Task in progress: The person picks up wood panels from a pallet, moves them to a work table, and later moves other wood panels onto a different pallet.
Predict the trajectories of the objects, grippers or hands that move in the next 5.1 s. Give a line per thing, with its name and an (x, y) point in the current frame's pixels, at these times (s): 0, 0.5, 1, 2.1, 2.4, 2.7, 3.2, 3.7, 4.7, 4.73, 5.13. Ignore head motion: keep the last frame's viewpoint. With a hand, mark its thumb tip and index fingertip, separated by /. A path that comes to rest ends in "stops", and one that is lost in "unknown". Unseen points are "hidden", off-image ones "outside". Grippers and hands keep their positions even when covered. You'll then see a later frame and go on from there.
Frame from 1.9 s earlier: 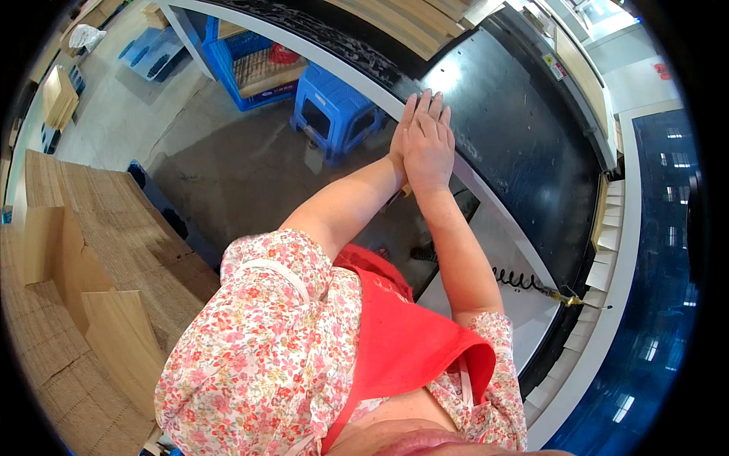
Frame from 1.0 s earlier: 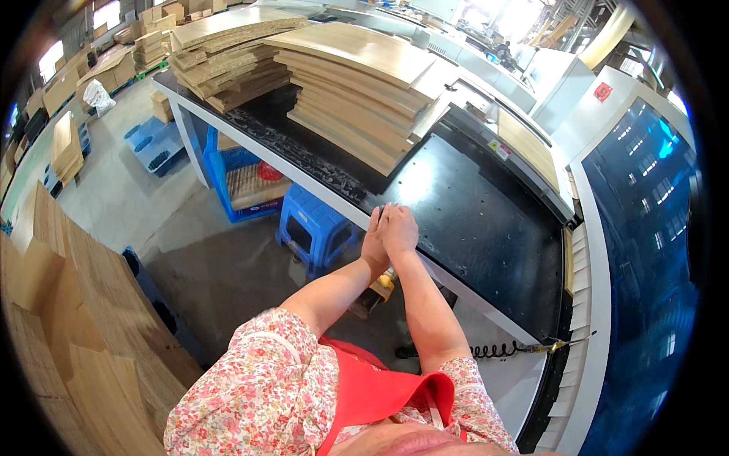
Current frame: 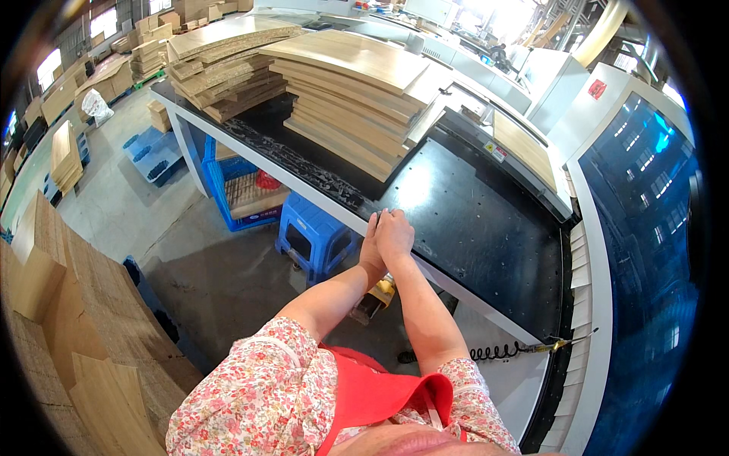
right hand: (383, 215)/(385, 221) (383, 217)/(384, 219) (383, 217)/(385, 220) (380, 234)/(383, 224) (380, 236)/(383, 223) (381, 235)/(383, 222) (381, 235)/(382, 223) (380, 234)/(382, 221) (327, 215)/(326, 212) (323, 214)/(322, 211) (405, 213)/(410, 202)

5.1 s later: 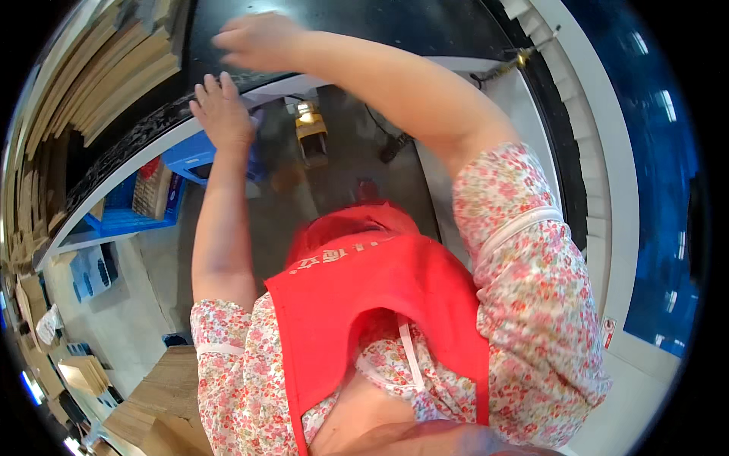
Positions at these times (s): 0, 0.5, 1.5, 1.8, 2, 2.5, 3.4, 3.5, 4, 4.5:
left hand: (251, 110)/(228, 74) (159, 120)/(138, 133) (139, 109)/(117, 130) stops
right hand: (229, 60)/(226, 46) (447, 32)/(460, 34) (457, 30)/(468, 22) stops

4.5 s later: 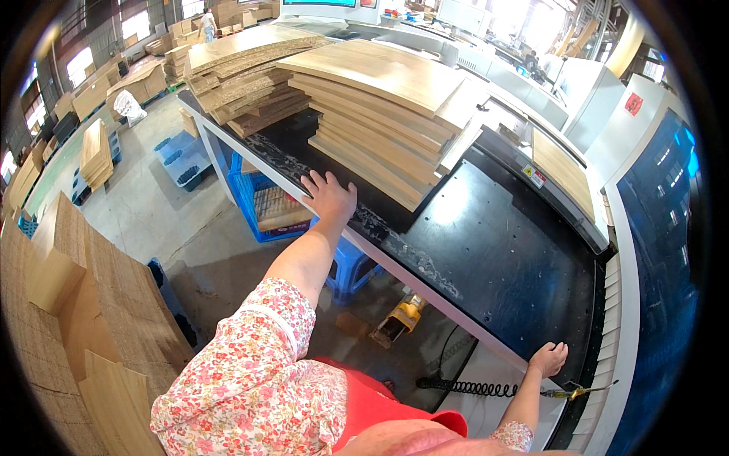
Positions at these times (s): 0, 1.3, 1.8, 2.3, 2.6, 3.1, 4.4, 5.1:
left hand: (350, 187)/(327, 173) (342, 239)/(344, 214) (296, 161)/(296, 149) (303, 170)/(306, 159) (302, 173)/(306, 162) (306, 174)/(309, 165) (308, 173)/(310, 165) (319, 175)/(317, 170)
right hand: (556, 345)/(562, 345) (550, 383)/(551, 394) (526, 381)/(516, 392) (485, 336)/(480, 348) (461, 316)/(460, 327) (464, 323)/(464, 335) (466, 326)/(469, 340) (477, 298)/(482, 310)

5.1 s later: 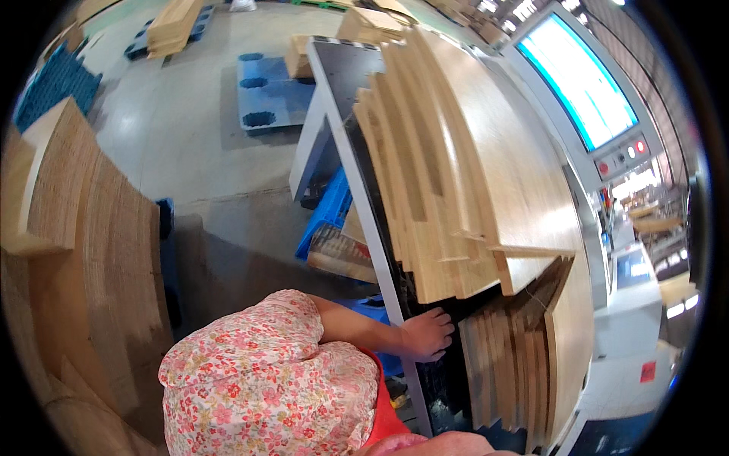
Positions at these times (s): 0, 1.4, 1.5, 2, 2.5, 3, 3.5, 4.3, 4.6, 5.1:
light wood panel with drilled holes: hidden hidden hidden hidden hidden hidden outside (518, 437) outside outside
left hand: (440, 354)/(441, 342) (451, 342)/(452, 332) (451, 337)/(451, 326) (442, 319)/(443, 306) (438, 299)/(440, 285) (432, 262)/(434, 249) (413, 246)/(406, 229) (335, 418)/(331, 409) outside outside
right hand: outside outside outside (325, 455)/(322, 453) outside (284, 446)/(280, 444) outside (504, 447)/(510, 443) outside outside

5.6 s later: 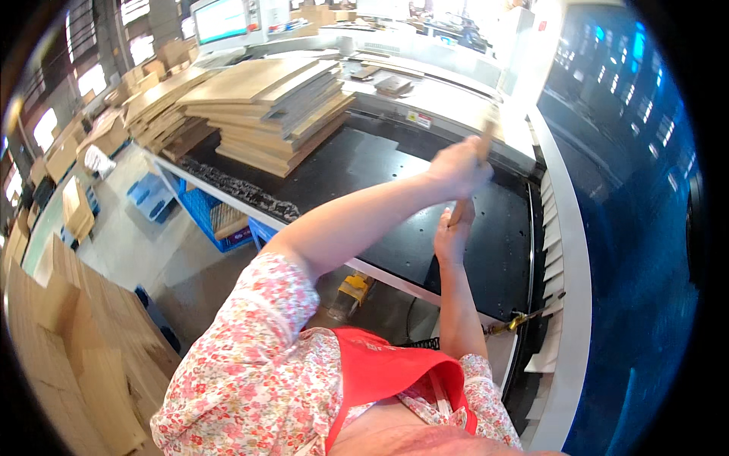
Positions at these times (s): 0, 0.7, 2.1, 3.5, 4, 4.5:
light wood panel with drilled holes: (476, 165) (433, 178) (141, 249) (101, 392) stops
plain light wood panel: (245, 80) (245, 80) hidden (249, 83) (257, 129) (342, 183)
left hand: (483, 168)/(474, 158) (454, 175)/(450, 166) (198, 244)/(209, 220) (169, 380)/(177, 379) (201, 192)/(235, 182) (312, 200)/(313, 190)
right hand: (445, 214)/(465, 196) (492, 254)/(460, 237) (385, 191)/(360, 169) (285, 95)/(287, 93) (361, 162)/(358, 152) (417, 274)/(421, 266)

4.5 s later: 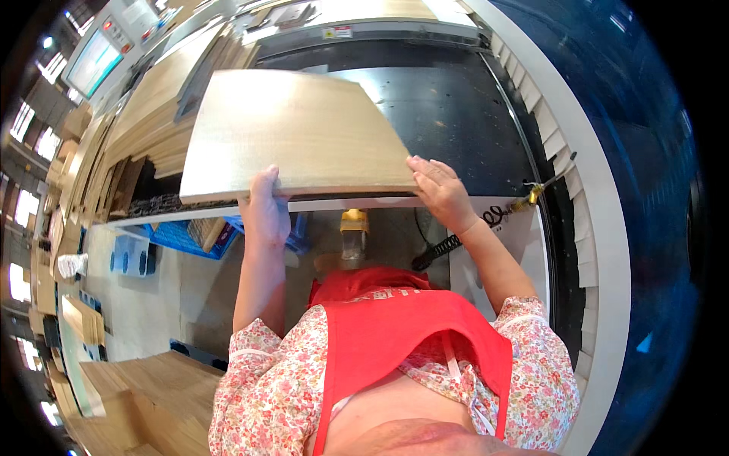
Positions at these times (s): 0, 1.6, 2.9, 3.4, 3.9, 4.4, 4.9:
plain light wood panel: (290, 135) (458, 72) (478, 98) (464, 76) (464, 65) stops
left hand: (270, 171)/(264, 159) (427, 112)/(419, 101) (446, 102)/(433, 98) (444, 104)/(433, 92) stops
right hand: (416, 187)/(416, 177) (485, 123)/(501, 119) (481, 113)/(492, 106) (479, 117)/(489, 112) stops

